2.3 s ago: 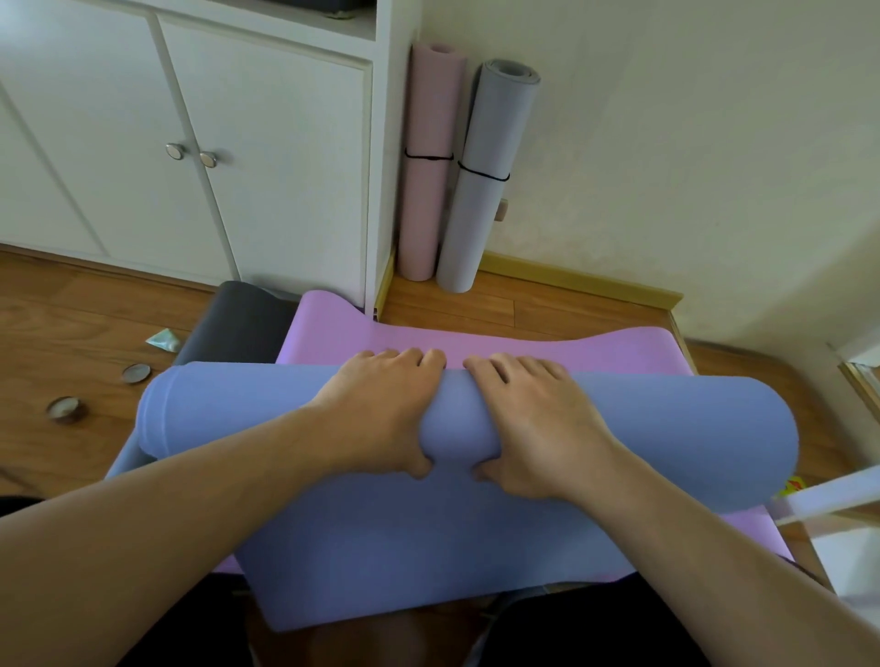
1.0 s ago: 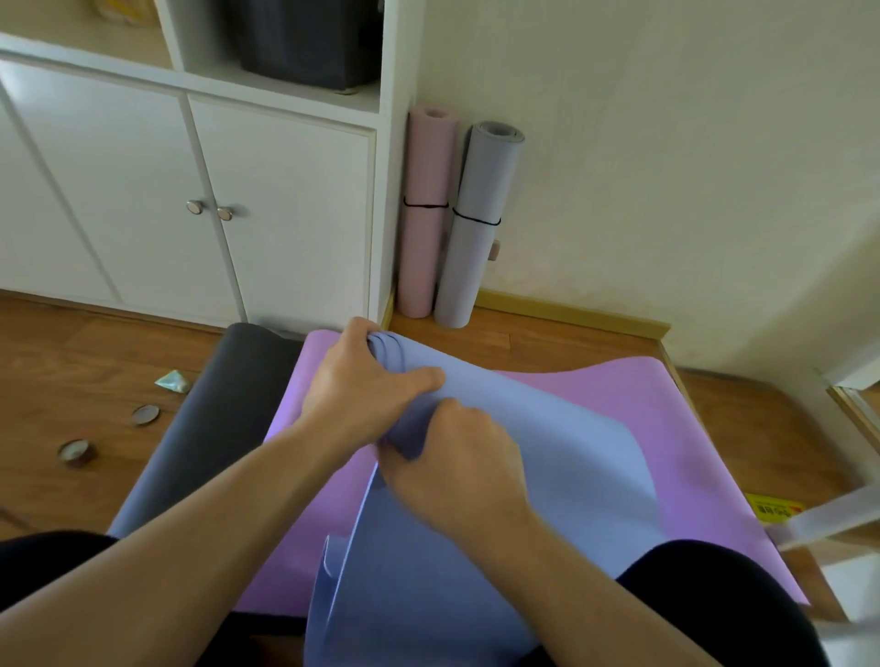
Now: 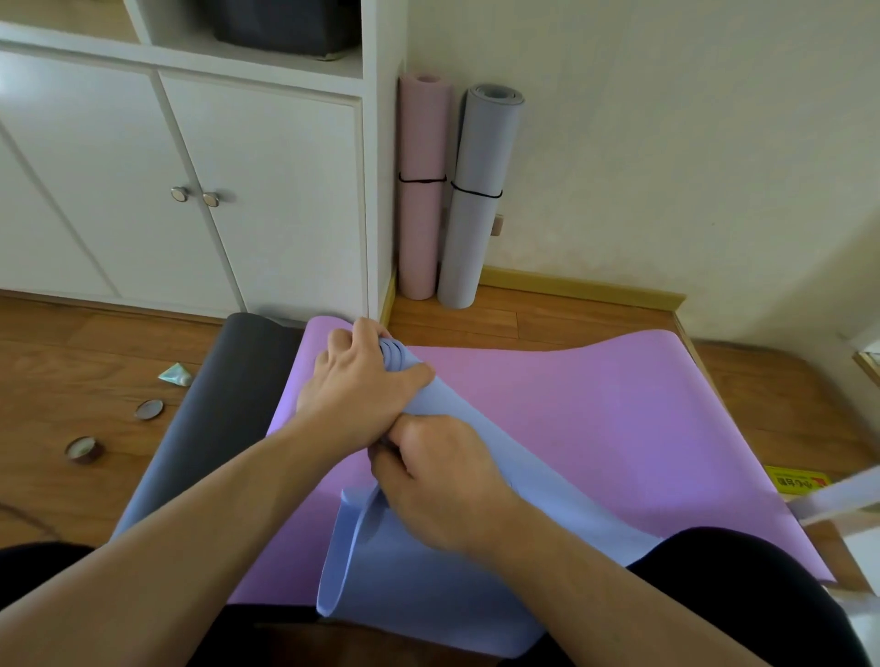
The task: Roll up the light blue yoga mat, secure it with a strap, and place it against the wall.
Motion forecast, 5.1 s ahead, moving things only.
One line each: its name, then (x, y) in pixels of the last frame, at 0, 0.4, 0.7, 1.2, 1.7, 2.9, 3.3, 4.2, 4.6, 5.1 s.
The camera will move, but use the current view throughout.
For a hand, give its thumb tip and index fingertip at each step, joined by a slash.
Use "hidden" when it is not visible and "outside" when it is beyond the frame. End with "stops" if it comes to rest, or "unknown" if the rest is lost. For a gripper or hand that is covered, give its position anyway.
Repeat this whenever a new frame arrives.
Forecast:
light blue yoga mat: (474, 509) (475, 508) (478, 509) (476, 514) (482, 457) (544, 307) (524, 326) (489, 410) (477, 427) (462, 439)
left hand: (425, 362)/(386, 343) (423, 366)/(393, 347) (433, 373)/(403, 345) (433, 391)/(400, 355) (396, 327)/(378, 309) (319, 228)/(320, 228) (319, 252)/(330, 276) (412, 439)/(416, 366) (412, 463)/(413, 375) (439, 470)/(443, 389)
right hand: (376, 434)/(384, 457) (370, 436)/(373, 449) (373, 436)/(374, 447) (369, 445)/(375, 443) (507, 345)/(485, 326) (550, 315)/(541, 223) (529, 355)/(533, 258) (525, 461)/(519, 339) (534, 456)/(528, 382) (525, 485)/(509, 380)

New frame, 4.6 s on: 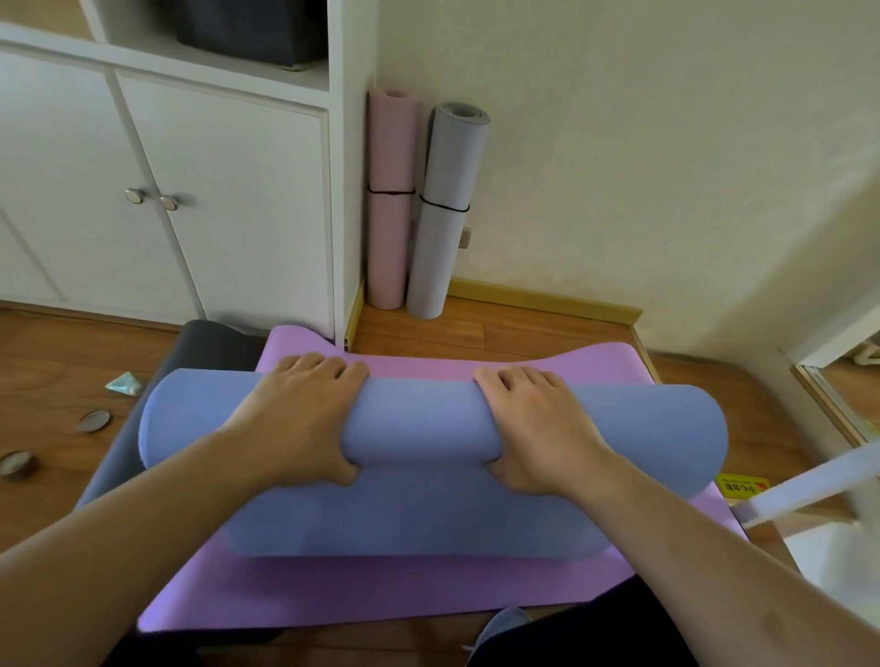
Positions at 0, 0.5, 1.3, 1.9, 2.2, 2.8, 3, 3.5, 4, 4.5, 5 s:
light blue yoga mat: (433, 437) (418, 450) (422, 443) (419, 444) (404, 440) (402, 443) (401, 454) (389, 450) (387, 446) (400, 448) (399, 440)
left hand: (367, 475)/(370, 386) (393, 481)/(401, 400) (395, 470)/(399, 359) (394, 488)/(399, 370) (389, 469)/(386, 384) (390, 469)/(386, 384) (388, 491)/(388, 398) (394, 481)/(383, 399) (383, 473)/(377, 390) (378, 477)/(382, 383) (376, 496)/(388, 366)
right hand: (489, 466)/(484, 393) (480, 495)/(466, 390) (454, 472)/(450, 380) (433, 473)/(433, 381) (432, 483)/(420, 355) (432, 491)/(422, 369) (425, 489)/(419, 389) (423, 493)/(417, 388) (425, 500)/(417, 372) (424, 481)/(420, 375) (419, 482)/(416, 381)

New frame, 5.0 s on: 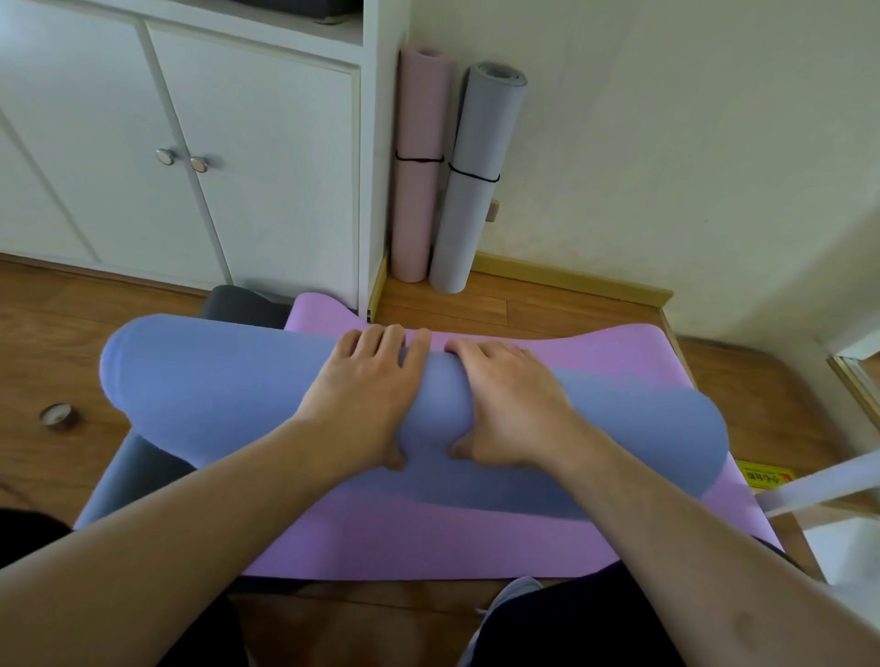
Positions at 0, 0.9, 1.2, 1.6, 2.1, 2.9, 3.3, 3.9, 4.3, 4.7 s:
light blue yoga mat: (429, 407) (416, 412) (423, 415) (425, 415) (431, 415) (427, 410) (431, 416) (433, 378) (445, 303) (404, 278)
left hand: (405, 461)/(420, 332) (407, 442)/(405, 368) (415, 462)/(414, 369) (410, 452)/(416, 375) (411, 457)/(419, 369) (422, 450)/(420, 363) (406, 462)/(434, 343) (423, 417)/(423, 339) (420, 255)/(355, 260) (431, 271)/(385, 201)
right hand: (448, 449)/(448, 349) (455, 468)/(442, 336) (466, 446)/(445, 359) (460, 465)/(439, 330) (448, 462)/(444, 345) (441, 471)/(439, 343) (440, 467)/(443, 369) (442, 425)/(453, 330) (438, 361)/(486, 284) (410, 400)/(435, 300)

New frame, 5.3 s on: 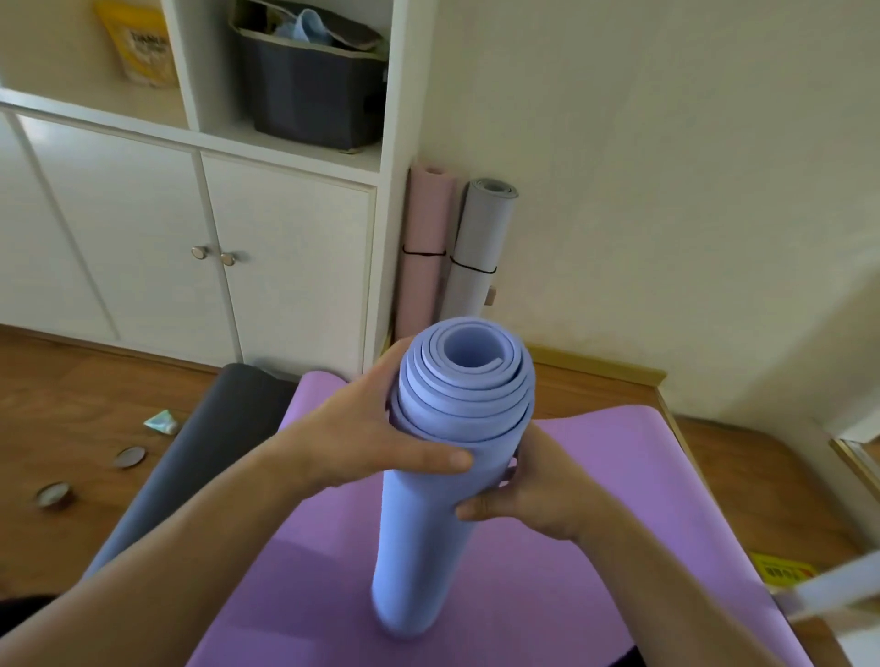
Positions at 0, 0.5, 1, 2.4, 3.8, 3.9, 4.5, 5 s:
light blue yoga mat: (437, 488) (444, 495) (415, 501) (408, 505) (423, 512) (423, 511) (446, 486) (501, 502)
left hand: (460, 468)/(466, 346) (496, 466)/(492, 365) (475, 469)/(454, 372) (441, 482)/(432, 361) (416, 375)/(425, 388) (415, 399)/(443, 376) (499, 443)/(461, 347) (553, 502)/(510, 374)
right hand: (455, 512)/(459, 412) (491, 287)/(473, 261) (368, 366)/(390, 360) (394, 348)/(415, 366) (408, 361)/(428, 350) (410, 353)/(423, 333) (473, 350)/(465, 290) (530, 465)/(526, 363)

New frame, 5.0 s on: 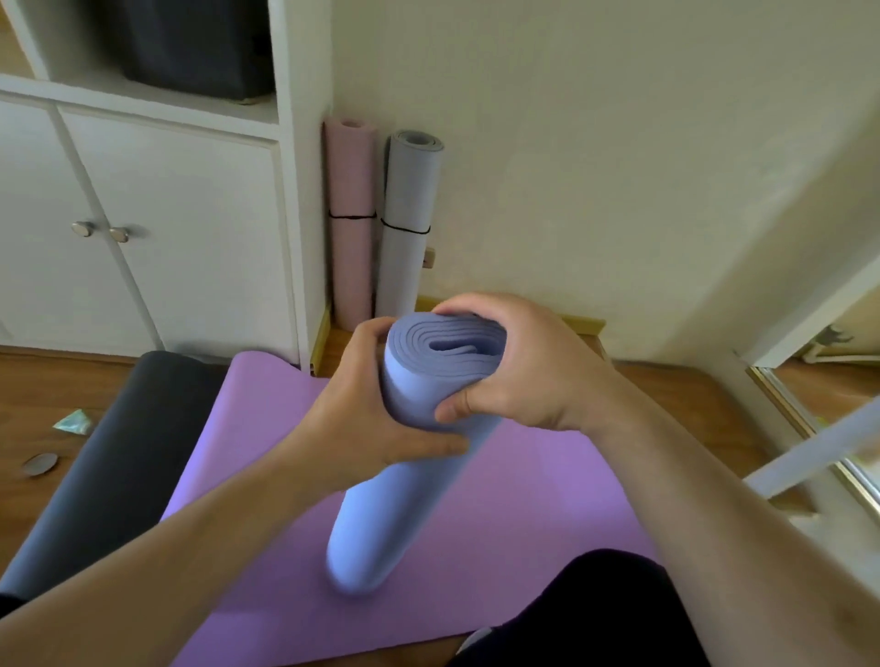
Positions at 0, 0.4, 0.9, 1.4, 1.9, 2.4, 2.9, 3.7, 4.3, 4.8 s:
light blue yoga mat: (410, 461) (544, 474) (607, 599) (610, 609) (577, 521) (357, 450) (338, 460) (328, 483) (351, 487) (374, 476)
black elastic loop strap: hidden hidden outside outside (791, 550) (566, 329) (411, 327) (338, 344) (364, 382) (400, 417)
left hand: (463, 454)/(418, 330) (644, 476)/(634, 385) (656, 633)/(670, 568) (655, 650)/(673, 588) (643, 520)/(652, 426) (414, 403)/(384, 288) (401, 427)/(358, 317) (307, 347)/(310, 372) (331, 367)/(348, 369) (343, 388)/(358, 391)
right hand: (436, 420)/(430, 317) (626, 453)/(635, 383) outside outside (786, 508)/(727, 488) (569, 373)/(514, 319) (364, 402)/(399, 266) (322, 415)/(336, 368) (347, 436)/(356, 359) (422, 284)/(383, 342)

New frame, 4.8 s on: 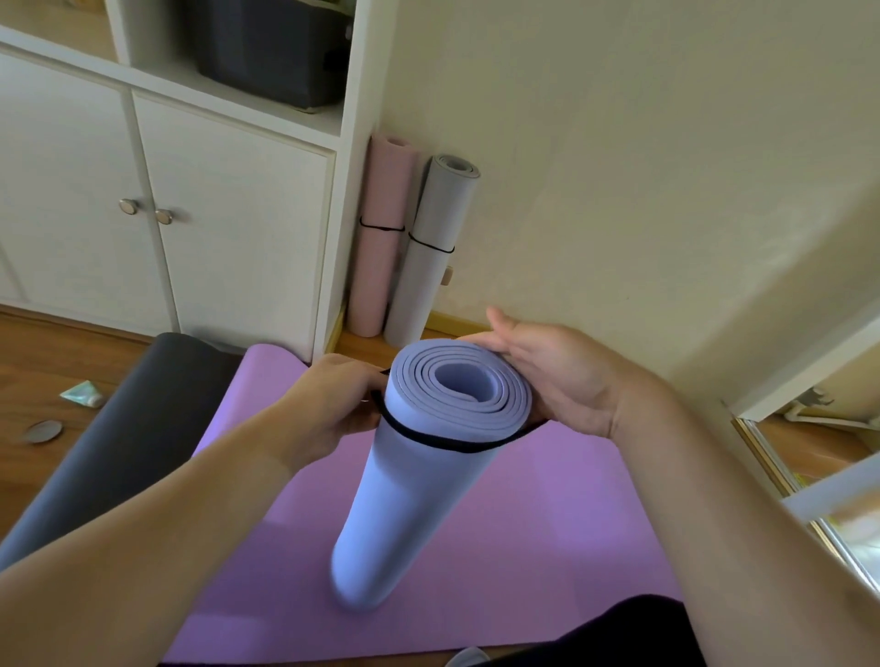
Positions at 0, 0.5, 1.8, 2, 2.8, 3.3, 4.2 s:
light blue yoga mat: (415, 481) (418, 482) (413, 495) (404, 496) (403, 484) (404, 482) (393, 468)
black elastic loop strap: (451, 429) (425, 485) (407, 532) (397, 544) (392, 532) (394, 529) (405, 473)
left hand: (385, 395)/(398, 399) (359, 435)/(365, 447) (364, 498)/(372, 509) (352, 525)/(332, 516) (351, 489)/(350, 514) (344, 497)/(334, 507) (414, 415)/(384, 383)
right hand: (486, 309)/(440, 357) (480, 410)/(454, 399) (446, 493)/(424, 491) (441, 500)/(422, 503) (437, 518)/(423, 519) (445, 522)/(428, 519) (452, 449)/(445, 439)

